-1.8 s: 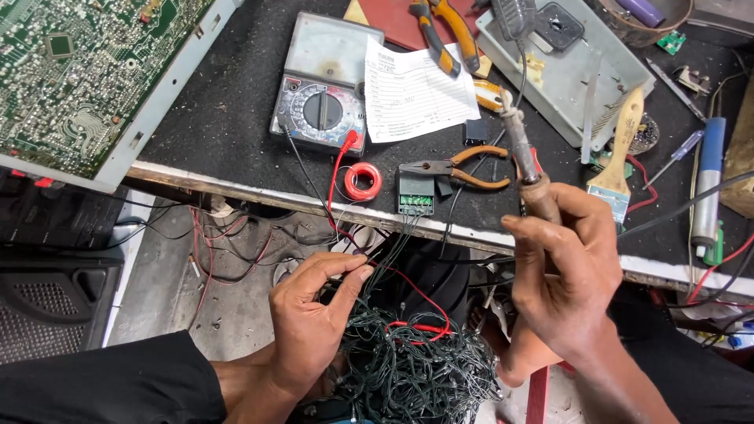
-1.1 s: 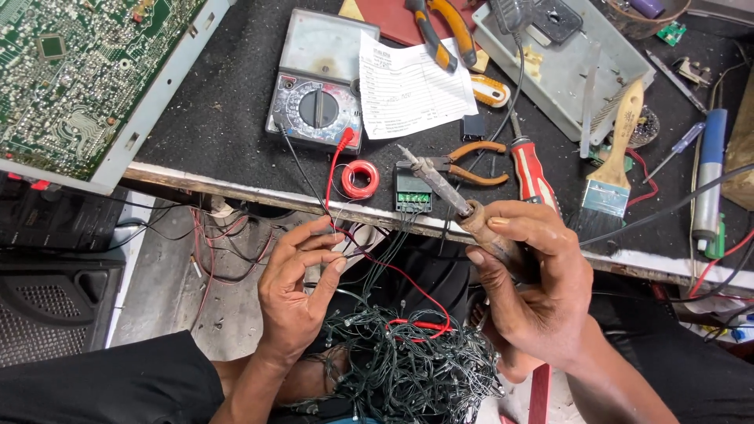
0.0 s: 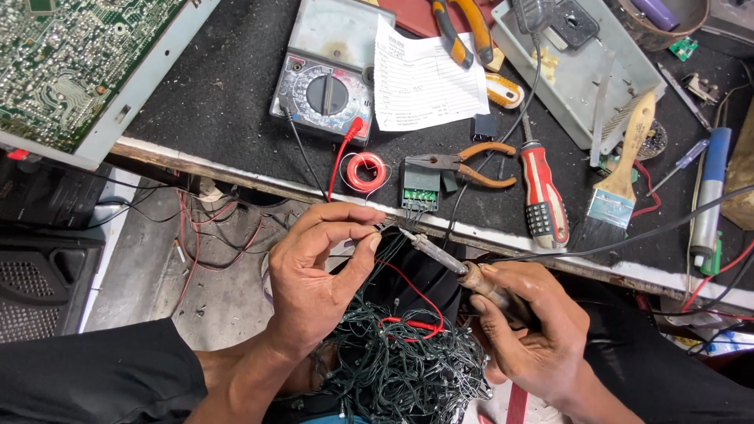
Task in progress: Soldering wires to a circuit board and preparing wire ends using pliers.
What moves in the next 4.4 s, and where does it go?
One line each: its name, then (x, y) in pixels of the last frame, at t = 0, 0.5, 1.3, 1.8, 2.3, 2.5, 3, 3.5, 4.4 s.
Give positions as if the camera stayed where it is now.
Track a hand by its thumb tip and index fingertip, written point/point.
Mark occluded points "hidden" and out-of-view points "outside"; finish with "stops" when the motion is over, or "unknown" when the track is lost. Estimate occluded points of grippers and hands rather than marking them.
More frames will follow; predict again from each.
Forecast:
soldering iron with wooden handle: (471, 277) (453, 276) (443, 274) (441, 273) (440, 273) (442, 273) (442, 274) (566, 233) (476, 235)
dark green string-light wire: (382, 233) (371, 231) (370, 232) (370, 231) (369, 231) (369, 231) (369, 231) (339, 256) (421, 255)
left hand: (376, 236)/(375, 232) (367, 235)/(363, 233) (365, 235)/(361, 232) (367, 236)/(363, 232) (366, 237)/(362, 232) (365, 235)/(361, 233) (364, 237)/(360, 235) (330, 268)/(325, 262) (416, 260)/(404, 246)
right hand: (480, 302)/(490, 275) (459, 301)/(472, 273) (448, 298)/(461, 272) (446, 297)/(457, 271) (444, 298)/(458, 272) (448, 298)/(460, 272) (447, 299)/(459, 273) (570, 257)/(598, 240) (440, 268)/(464, 231)

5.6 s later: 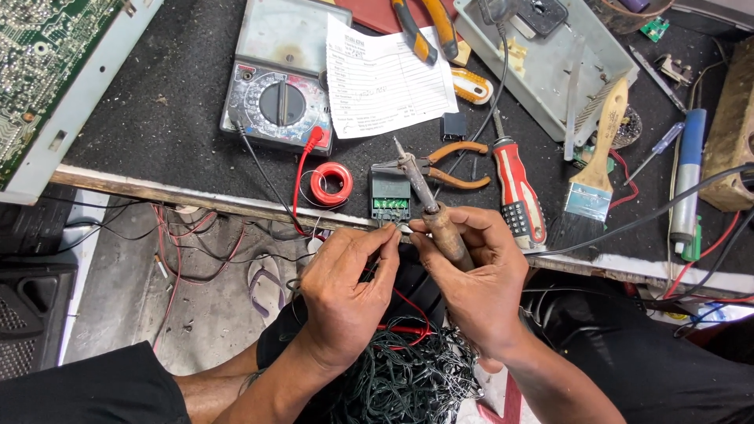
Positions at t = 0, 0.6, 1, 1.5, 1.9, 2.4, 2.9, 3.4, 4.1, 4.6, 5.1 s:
soldering iron with wooden handle: (436, 218) (449, 207) (497, 213) (503, 219) (510, 217) (500, 216) (493, 218) (489, 219) (486, 219) (486, 219) (498, 217)
left hand: (393, 232)/(391, 228) (394, 228)/(392, 226) (392, 229)/(389, 218) (392, 230)/(390, 216) (395, 228)/(395, 215) stops
right hand: (420, 243)/(444, 220) (441, 228)/(460, 205) (487, 238)/(514, 212) (507, 245)/(524, 210) (518, 239)/(531, 213) (511, 236)/(519, 221) (515, 239)/(510, 219) (511, 239)/(504, 218) (514, 237)/(499, 219) (519, 238)/(496, 218) (535, 234)/(511, 214)

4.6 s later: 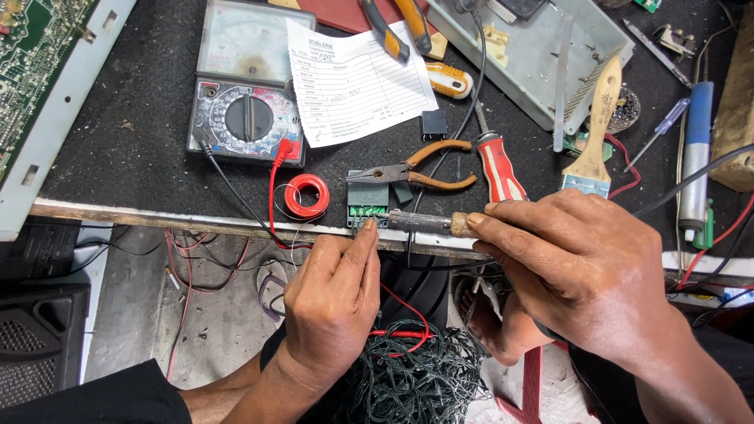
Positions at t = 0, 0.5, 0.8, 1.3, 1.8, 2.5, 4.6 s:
soldering iron with wooden handle: (461, 224) (471, 222) (484, 212) (656, 104) outside outside outside
dark green string-light wire: (371, 226) (371, 224) (372, 224) (373, 224) (371, 226) (369, 225) (357, 267)
right hand: (496, 242)/(472, 221) (511, 237)/(484, 218) (507, 230)/(496, 211) (639, 142)/(686, 106) outside outside (411, 212)/(399, 174)

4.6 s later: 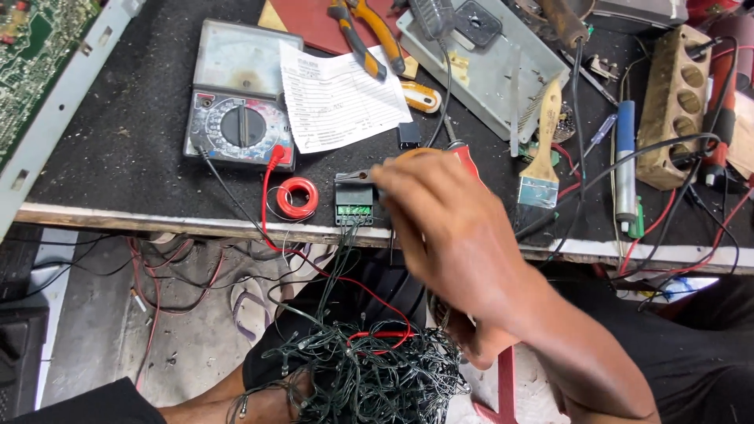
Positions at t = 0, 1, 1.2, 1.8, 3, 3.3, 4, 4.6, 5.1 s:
dark green string-light wire: (343, 253) (354, 224) (361, 221) (338, 261) stops
yellow and black cutting pliers: (364, 29) (464, 110) (464, 185) (412, 118) (433, 77) (407, 129) (410, 59) (431, 37) (462, 15)
white paper receipt: (342, 98) (376, 90) (395, 159) (376, 86) (265, 15) (236, 6) (306, 74) (286, 69) (343, 93)
yellow tester screwdriver: (417, 95) (417, 95) (417, 95) (417, 95) (417, 95) (417, 95) (392, 84) (398, 65) (397, 39)
right hand: (389, 203)/(379, 169) (483, 147)/(451, 144) (449, 198)/(441, 202) (411, 115)/(394, 126) (412, 124)/(443, 107) (394, 182)/(415, 146) (397, 106)/(427, 79) (419, 86)/(435, 71) (420, 71)/(450, 55)

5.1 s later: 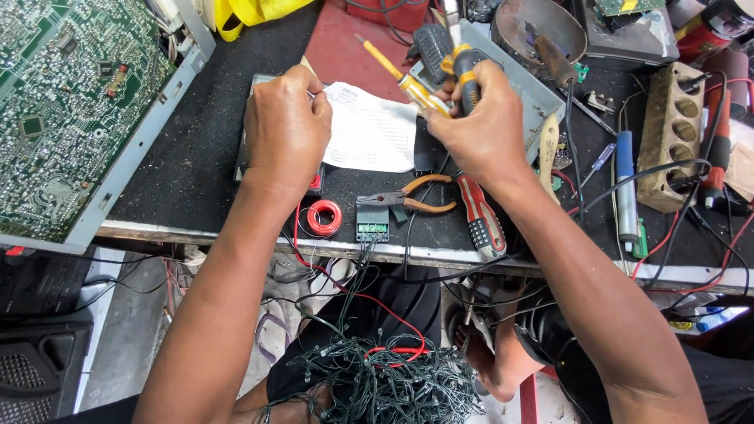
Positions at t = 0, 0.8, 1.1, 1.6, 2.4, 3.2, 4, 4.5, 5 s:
dark green string-light wire: (363, 266) (363, 266) (363, 266) (372, 254) (376, 241) stops
yellow and black cutting pliers: (464, 68) (527, 169) (521, 249) (490, 290) (437, 294) (421, 284) (422, 280) stops
yellow tester screwdriver: (412, 87) (387, 113) stops
left hand: (316, 97)/(317, 92) (339, 255)/(339, 252) (392, 285)/(388, 273) (408, 277)/(395, 253) (378, 239)/(374, 224) (376, 242)/(376, 228) (377, 238)/(378, 228) stops
right hand: (432, 111)/(455, 99) (482, 203)/(515, 201) (500, 272)/(492, 257) (477, 302)/(466, 307) (428, 313)/(431, 320) (414, 300)/(403, 286) (415, 298)/(420, 310) (413, 293)/(416, 310) (410, 295)/(429, 309)

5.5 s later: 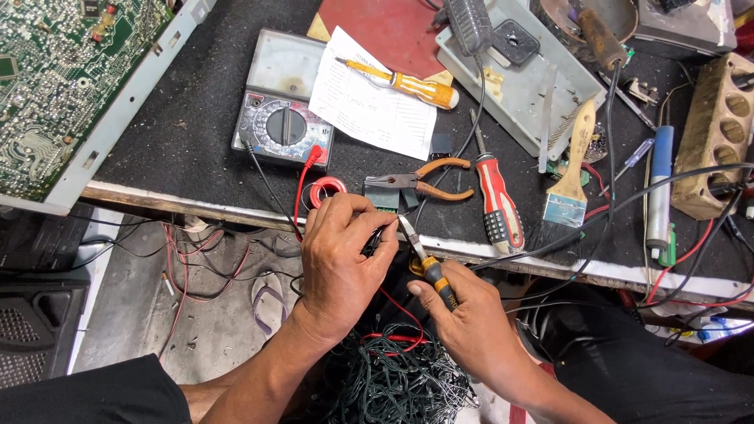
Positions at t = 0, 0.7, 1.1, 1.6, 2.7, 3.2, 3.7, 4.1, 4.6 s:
soldering iron with wooden handle: (597, 34) (597, 34) (597, 34) (597, 34) (692, 45) (495, 255) (490, 245) (494, 256) (469, 268)
dark green string-light wire: (386, 226) (382, 231) (381, 230) (376, 231) (363, 239) (386, 228) stops
yellow and black cutting pliers: (428, 269) (627, 144) (664, 147) (516, 160) (520, 180) stops
left hand: (391, 219)/(392, 218) (393, 223)/(389, 210) (391, 225)/(392, 214) (383, 231)/(386, 211) (359, 234)/(359, 226) (389, 221)/(388, 216) (387, 218)/(383, 235) (390, 224)/(389, 223) (387, 221)/(389, 222)
right hand: (414, 285)/(430, 295) (602, 157)/(635, 196) (632, 164)/(653, 185) (491, 174)/(527, 172) (713, 105)/(729, 77) (522, 304)/(487, 260) (504, 294)/(495, 250) (493, 288)/(503, 254) (466, 290)/(484, 266)

